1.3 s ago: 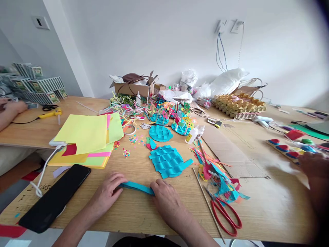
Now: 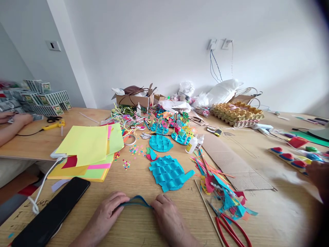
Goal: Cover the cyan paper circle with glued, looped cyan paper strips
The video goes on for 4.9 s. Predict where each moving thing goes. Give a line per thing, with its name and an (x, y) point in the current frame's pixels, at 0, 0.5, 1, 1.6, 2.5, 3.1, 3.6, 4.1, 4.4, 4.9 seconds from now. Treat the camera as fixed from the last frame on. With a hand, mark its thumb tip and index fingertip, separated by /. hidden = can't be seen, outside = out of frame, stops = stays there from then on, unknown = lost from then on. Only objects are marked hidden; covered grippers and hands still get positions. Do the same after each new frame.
stack of cyan paper strips: (137, 199) (145, 208) (143, 206) (142, 207) (140, 207) (138, 201) (142, 200) (141, 206) stops
left hand: (123, 206)/(130, 202) (120, 205)/(127, 205) (121, 204)/(127, 205) (120, 205)/(127, 203) (118, 205)/(122, 206) (115, 197)/(116, 195) (116, 195)/(119, 193) (117, 200)/(122, 198) stops
right hand: (157, 208)/(151, 214) (169, 216)/(158, 206) (164, 215)/(155, 203) (165, 212)/(157, 206) (163, 212)/(159, 214) (164, 212)/(161, 216) (165, 210)/(163, 217) (167, 214)/(162, 212) (173, 218)/(165, 214) (169, 215)/(164, 215)

